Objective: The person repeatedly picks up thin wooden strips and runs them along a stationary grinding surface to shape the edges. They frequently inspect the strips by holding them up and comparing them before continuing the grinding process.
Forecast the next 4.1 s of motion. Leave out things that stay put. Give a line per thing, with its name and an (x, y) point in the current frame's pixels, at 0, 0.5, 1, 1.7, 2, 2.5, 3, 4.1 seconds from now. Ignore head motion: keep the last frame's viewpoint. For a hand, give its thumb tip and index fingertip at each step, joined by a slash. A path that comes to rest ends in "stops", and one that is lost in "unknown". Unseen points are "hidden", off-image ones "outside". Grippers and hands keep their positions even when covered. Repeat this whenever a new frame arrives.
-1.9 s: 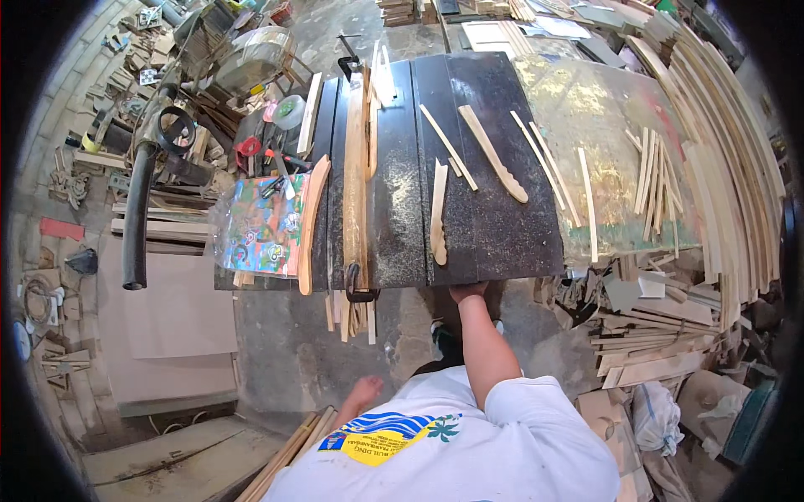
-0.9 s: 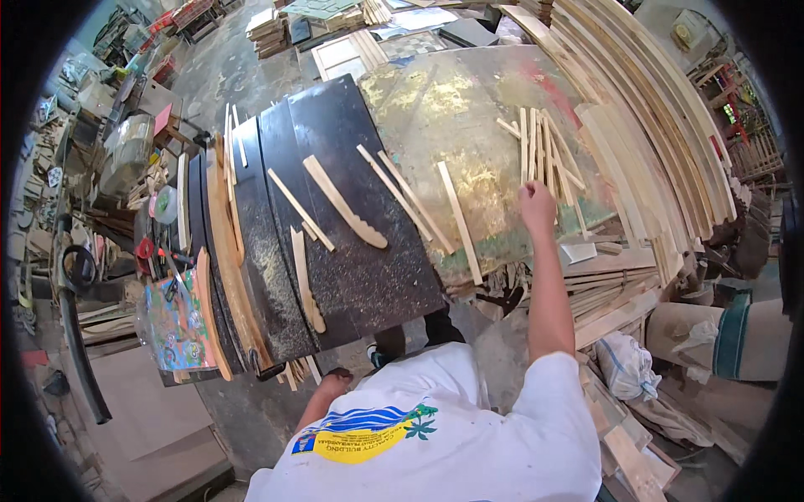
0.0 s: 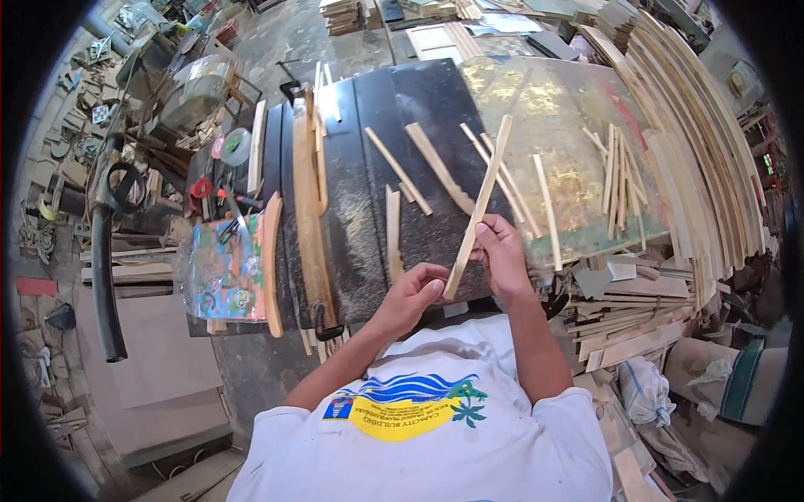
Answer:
notched wooden push stick: (393, 232) (393, 232) (393, 232) (393, 232) (390, 225) (367, 291) (328, 334) (311, 291)
thin wooden strip: (480, 207) (388, 234) (355, 246) (338, 255) (334, 248) (332, 238) (331, 222) (328, 210)
left hand: (441, 280)/(449, 278) (389, 314)/(393, 306) (368, 321)/(371, 317) (391, 331)/(384, 325) (418, 288)/(410, 277) (382, 334)/(377, 333) (345, 374)/(342, 369) (345, 347)/(328, 318)
right hand: (478, 225)/(469, 222) (390, 259)/(384, 254) (359, 272)/(359, 261) (340, 255)/(340, 239) (340, 257)/(341, 245) (335, 244)/(341, 238) (333, 220)/(335, 219) (332, 224)/(336, 223)

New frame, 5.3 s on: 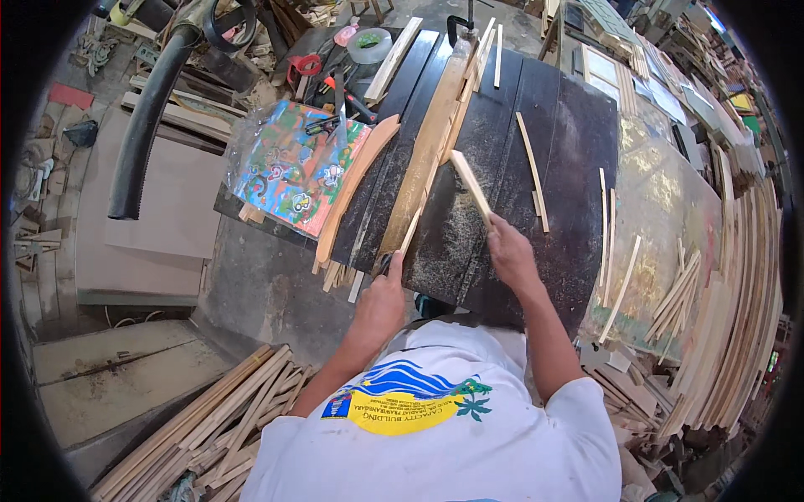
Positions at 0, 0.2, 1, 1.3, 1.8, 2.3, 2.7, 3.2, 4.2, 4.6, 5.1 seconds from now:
notched wooden push stick: (410, 235) (409, 234) (421, 201) (425, 187) (432, 168) (439, 149) (443, 130) (469, 63) (550, 226) (515, 192) (446, 197)
wooden push stick with wavy handle: (476, 195) (465, 189) (469, 169) (470, 159) (484, 136) (486, 104) (488, 88) (526, 88) (562, 178) stops
thin wooden strip: (442, 148) (440, 146) (448, 119) (456, 110) (462, 89) (467, 73) (473, 65) (495, 28) hidden hidden hidden
thin wooden strip: hidden hidden hidden hidden hidden hidden hidden hidden (675, 249) (595, 196) (504, 178)
left hand: (397, 289)/(393, 254) (397, 291)/(392, 257) (407, 255)/(406, 220) (412, 238)/(411, 202) (420, 211)/(419, 182) (427, 192)/(424, 165) (432, 166)/(429, 139) (464, 86)/(462, 60) (516, 249)/(517, 242) (500, 242)/(498, 230) (449, 250)/(444, 243)
right hand: (494, 234)/(495, 214) (479, 231)/(480, 213) (483, 205)/(486, 192) (485, 193)/(486, 180) (499, 163)/(499, 154) (498, 126)/(497, 121) (497, 108)/(495, 103) (521, 113)/(526, 118) (651, 266)/(650, 269) (581, 217)/(573, 210) (490, 214)/(478, 200)

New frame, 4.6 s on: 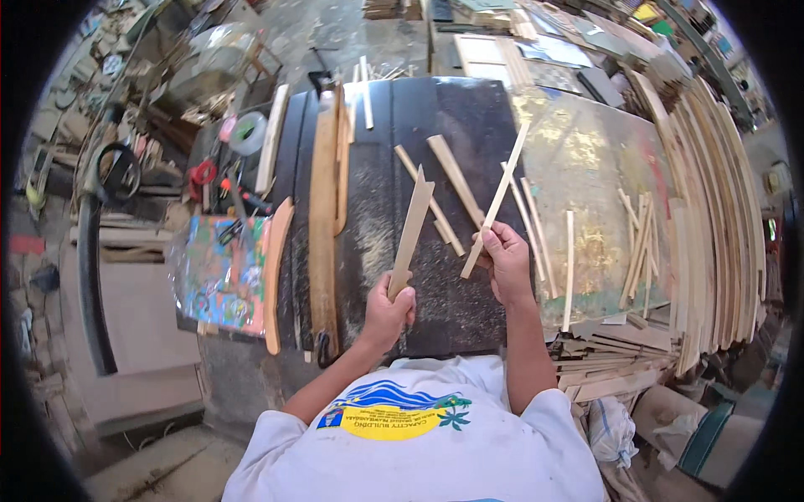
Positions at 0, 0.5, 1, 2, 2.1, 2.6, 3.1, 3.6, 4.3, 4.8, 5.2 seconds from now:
notched wooden push stick: (411, 235) (341, 272) (323, 290) (333, 330) (338, 328) (340, 319) (336, 309) (334, 292) (334, 290) (331, 267) (331, 245)
wooden push stick with wavy handle: (461, 191) (461, 191) (461, 191) (461, 191) (461, 191) (461, 191) (461, 191) (461, 191) (361, 240) (358, 223) (355, 214)
thin wooden strip: (496, 201) (388, 232) (345, 265) (343, 233) (345, 230) (339, 229) (334, 223) (328, 215) (329, 210) (329, 187) (332, 171)
left hand: (412, 288)/(409, 276) (359, 320)/(357, 312) (348, 338)/(340, 333) (334, 379)/(322, 352) (343, 385)/(328, 354) (347, 373)/(334, 343) (344, 362)/(331, 331) (341, 345)/(329, 314) (341, 343)/(329, 312) (337, 318)/(325, 288) (335, 293)/(325, 265)
right hand: (487, 230)/(479, 224) (386, 272)/(374, 260) (346, 290)/(345, 273) (345, 247)/(345, 242) (346, 246)/(346, 240) (346, 237)/(349, 232) (344, 247)/(347, 246) (389, 214)/(394, 203) (399, 271)/(395, 253) (392, 254)/(391, 237) (390, 247)/(388, 230)

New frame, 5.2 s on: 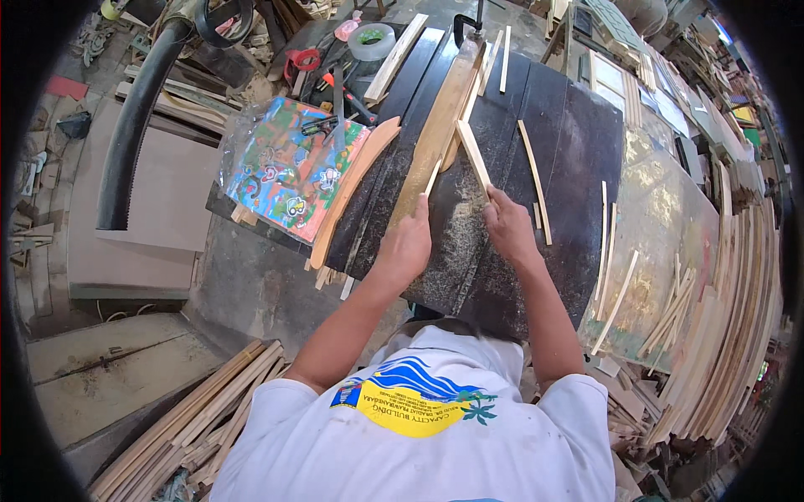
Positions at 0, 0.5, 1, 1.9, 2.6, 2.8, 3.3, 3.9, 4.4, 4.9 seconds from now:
notched wooden push stick: (431, 179) (435, 165) (442, 150) (495, 78) (534, 217) (531, 227) (556, 232) (505, 237) (468, 223) (419, 210)
wooden push stick with wavy handle: (476, 161) (482, 151) (490, 116) (539, 130) (547, 170) stops
thin wooden strip: (465, 112) (465, 101) (475, 84) (514, 52) hidden hidden hidden hidden hidden hidden
bunch of thin wooden strips: (671, 311) (671, 311) (671, 311) (671, 311) (671, 311) (669, 311) (640, 267) (631, 276) stops
thin wooden strip: hidden hidden hidden hidden hidden hidden hidden (644, 259) (597, 215) (483, 200)
left hand: (415, 229)/(415, 197) (421, 208)/(421, 181) (428, 193)/(427, 165) (479, 110)/(481, 81) (498, 238)/(512, 214) (495, 249)/(509, 223) (518, 258)/(532, 231) (464, 271)/(479, 238) (447, 276)/(448, 246) (431, 275)/(415, 243)
right hand: (489, 207)/(490, 191) (500, 193)/(500, 178) (501, 149)/(502, 138) (535, 161)/(543, 165) (667, 312)/(685, 326) (675, 309)/(682, 322) (623, 280)/(643, 276) (630, 291)/(633, 291) (588, 247)/(579, 240) (491, 234)/(478, 222)

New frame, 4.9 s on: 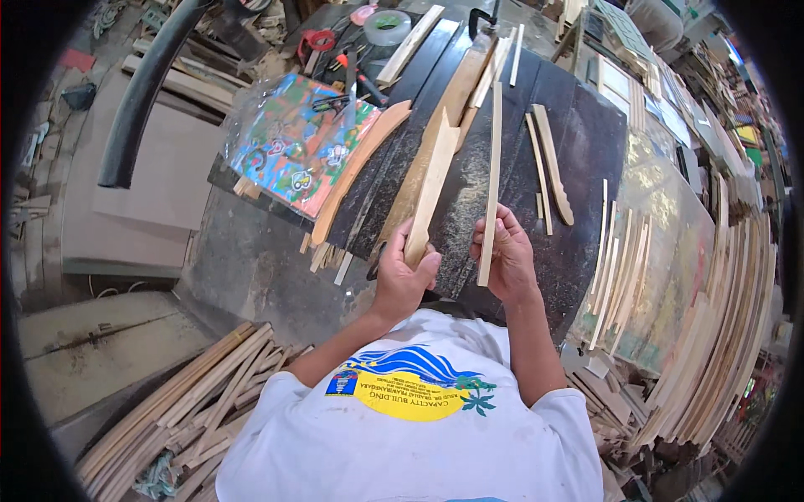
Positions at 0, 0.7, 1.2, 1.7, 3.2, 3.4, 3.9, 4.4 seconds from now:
notched wooden push stick: (430, 188) (426, 200) (374, 218) (385, 233) (420, 207) (418, 205) (420, 203) (435, 174)
wooden push stick with wavy handle: (553, 164) (553, 164) (553, 164) (553, 164) (553, 164) (550, 156) (483, 172) (487, 148)
thin wooden strip: (492, 183) (468, 176) (433, 184) (437, 174) (454, 138) (453, 133) (456, 129) (473, 105)
left hand: (438, 253)/(423, 221) (432, 267)/(413, 228) (376, 269)/(368, 249) (365, 282)/(362, 257) (404, 257)/(406, 223) (400, 257)/(404, 223) (403, 257)/(405, 221) (416, 226)/(418, 193)
right hand: (499, 217)/(486, 205) (451, 221)/(450, 201) (429, 201)/(435, 185) (434, 187)/(435, 175) (455, 157)/(457, 154) (537, 167)/(548, 163) (498, 214)/(500, 199) (496, 187)/(499, 175)

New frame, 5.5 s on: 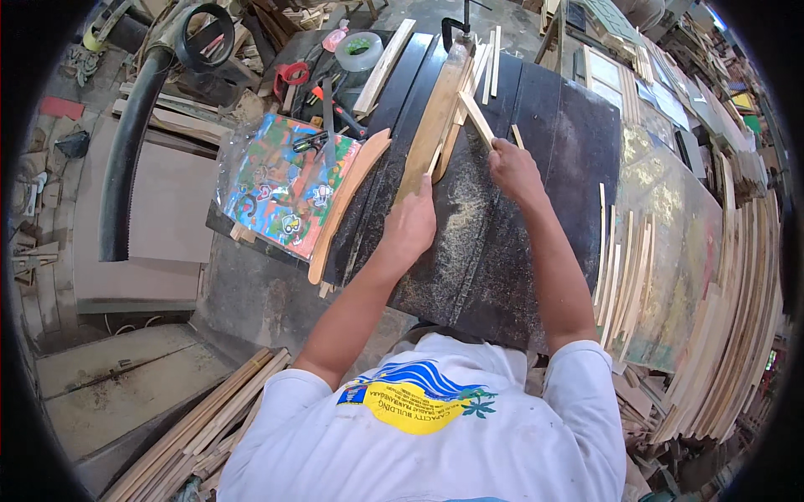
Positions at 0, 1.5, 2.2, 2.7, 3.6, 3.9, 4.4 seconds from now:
notched wooden push stick: (433, 162) (523, 198) (462, 223) (418, 239) (388, 241) stops
wooden push stick with wavy handle: (480, 125) (535, 158) stops
thin wooden strip: hidden (655, 248) (506, 210) (465, 215) (437, 223) (436, 222) (432, 227)
left hand: (421, 207)/(420, 175) (496, 238)/(501, 203) (457, 285)/(453, 256) (424, 304)/(416, 272) (395, 309)/(389, 288) (393, 308)/(389, 284) (388, 299)/(392, 283)
right hand: (494, 152)/(494, 144) (645, 272)/(649, 268) (503, 239)/(491, 226) (459, 247)/(449, 226) (432, 252)/(423, 231) (427, 251)/(423, 233) (416, 251)/(425, 239)

